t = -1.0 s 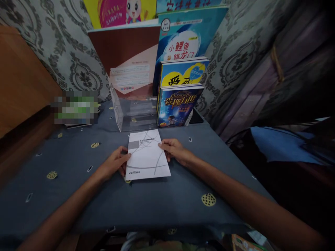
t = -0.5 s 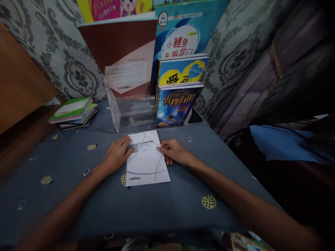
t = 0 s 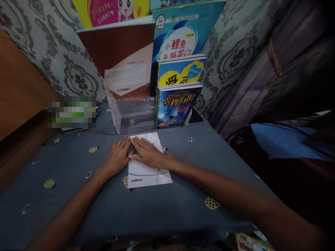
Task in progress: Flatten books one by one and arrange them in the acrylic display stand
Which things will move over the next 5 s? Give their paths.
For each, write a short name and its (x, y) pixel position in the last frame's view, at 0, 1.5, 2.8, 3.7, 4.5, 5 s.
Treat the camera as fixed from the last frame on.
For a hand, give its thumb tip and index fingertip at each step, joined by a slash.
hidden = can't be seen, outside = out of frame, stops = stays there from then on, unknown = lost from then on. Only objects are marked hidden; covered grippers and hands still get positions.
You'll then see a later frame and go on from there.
left hand: (131, 151)/(133, 142) (141, 148)/(142, 139) (158, 177)/(170, 171) (128, 154)/(133, 147) (126, 187)/(137, 178) (126, 187)/(137, 178)
right hand: (128, 155)/(129, 141) (157, 140)/(151, 134) (154, 142)/(151, 133) (153, 146)/(151, 133) (154, 147)/(150, 137) (154, 202)/(150, 170)

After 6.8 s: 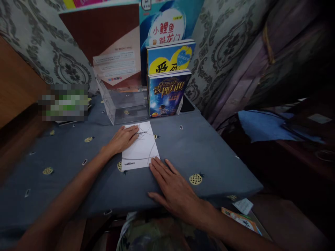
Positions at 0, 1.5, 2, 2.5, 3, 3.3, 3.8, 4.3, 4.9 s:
white Vatti manual booklet: (139, 145) (139, 144) (139, 145) (137, 136) (127, 125) (129, 127) (124, 113) (112, 61) (117, 69)
left hand: (137, 136)/(140, 129) (126, 141)/(127, 131) (116, 125)/(115, 123) (123, 127)/(126, 121) (116, 125)/(119, 120) (117, 126)/(119, 124) (108, 108)/(112, 105) (90, 58)/(92, 59) (100, 72)/(102, 72)
right hand: (148, 193)/(147, 165) (143, 141)/(141, 131) (144, 142)/(141, 131) (146, 132)/(144, 123) (143, 122)/(142, 128) (143, 120)/(140, 125) (142, 108)/(132, 98) (131, 54)/(118, 41) (132, 51)/(123, 37)

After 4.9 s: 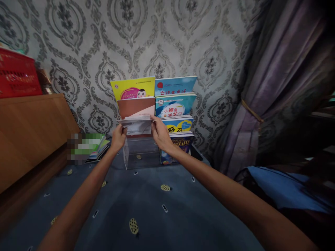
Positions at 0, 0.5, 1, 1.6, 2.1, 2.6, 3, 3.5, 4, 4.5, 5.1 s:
green book with white text panel: (87, 144) (87, 144) (87, 144) (87, 144) (87, 144) (87, 146) (89, 146) (87, 148) (87, 153) (91, 165) (93, 169)
left hand: (126, 129)/(127, 128) (126, 128)/(127, 126) (126, 127)/(125, 128) (126, 127)/(124, 126) (125, 129)/(122, 127) (106, 145)/(103, 141) (96, 154)/(92, 150) (89, 157)/(91, 155) (91, 159)/(89, 161) (104, 175)/(100, 177) (87, 162)/(83, 159)
right hand: (152, 124)/(147, 116) (153, 121)/(147, 116) (152, 131)/(152, 116) (152, 145)/(149, 134) (151, 151)/(147, 141) (150, 177)/(146, 167) (151, 180)/(148, 171) (151, 180)/(147, 172) stops

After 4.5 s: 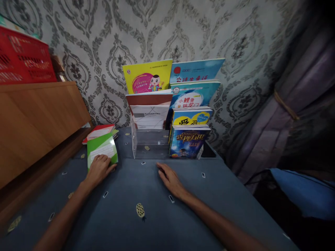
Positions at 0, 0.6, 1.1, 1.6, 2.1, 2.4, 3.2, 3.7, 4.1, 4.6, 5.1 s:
green book with white text panel: (102, 151) (104, 155) (105, 168) (109, 175) (132, 179) (144, 177) (155, 192) stops
left hand: (114, 162)/(110, 164) (98, 149)/(94, 145) (97, 158)/(95, 156) (102, 161)/(99, 160) (114, 177)/(106, 182) (123, 183)/(117, 186) (132, 192)/(127, 191) (130, 173)/(135, 170) (131, 166)/(138, 166) (131, 166)/(138, 166) (129, 166)/(136, 161)
right hand: (159, 171)/(154, 164) (159, 172)/(154, 164) (158, 172)/(154, 165) (158, 172)/(153, 165) (161, 171)/(154, 165) (159, 177)/(151, 171) (164, 205)/(162, 189) (163, 205)/(160, 194) (128, 218)/(119, 210) (132, 193)/(126, 188) (135, 183)/(132, 174)

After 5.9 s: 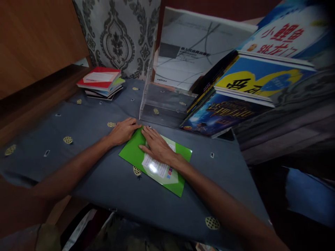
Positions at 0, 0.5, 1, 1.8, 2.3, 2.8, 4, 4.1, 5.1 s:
green book with white text panel: (157, 158) (155, 157) (154, 156) (154, 161) (150, 156) (148, 155) (153, 155) stops
left hand: (135, 128)/(142, 128) (134, 128)/(142, 126) (139, 130)/(142, 127) (173, 139)/(175, 134) (172, 138)/(176, 133) (170, 137)/(173, 133) (159, 202)/(175, 202) (158, 204)/(174, 203) (150, 212)/(160, 204)
right hand: (139, 146)/(139, 131) (152, 152)/(152, 135) (172, 157)/(169, 142) (164, 214)/(168, 182) (172, 160)/(167, 152) (177, 141)/(173, 132) (172, 145)/(172, 134) (172, 145)/(172, 134) (161, 190)/(160, 167)

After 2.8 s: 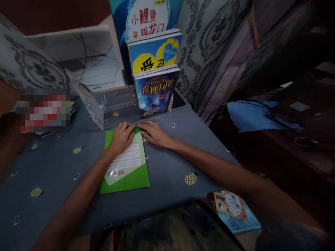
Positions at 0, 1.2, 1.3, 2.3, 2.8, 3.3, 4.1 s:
left hand: (134, 132)/(136, 127) (142, 192)/(154, 183) (142, 194)/(154, 185) (138, 206)/(144, 193) (105, 207)/(110, 195) (103, 205)/(109, 197) (102, 202)/(110, 194)
right hand: (142, 132)/(135, 126) (139, 137)/(136, 128) (139, 137)/(136, 128) (143, 181)/(135, 162) (142, 182)/(133, 161) (116, 201)/(104, 189) (109, 151)/(104, 140)

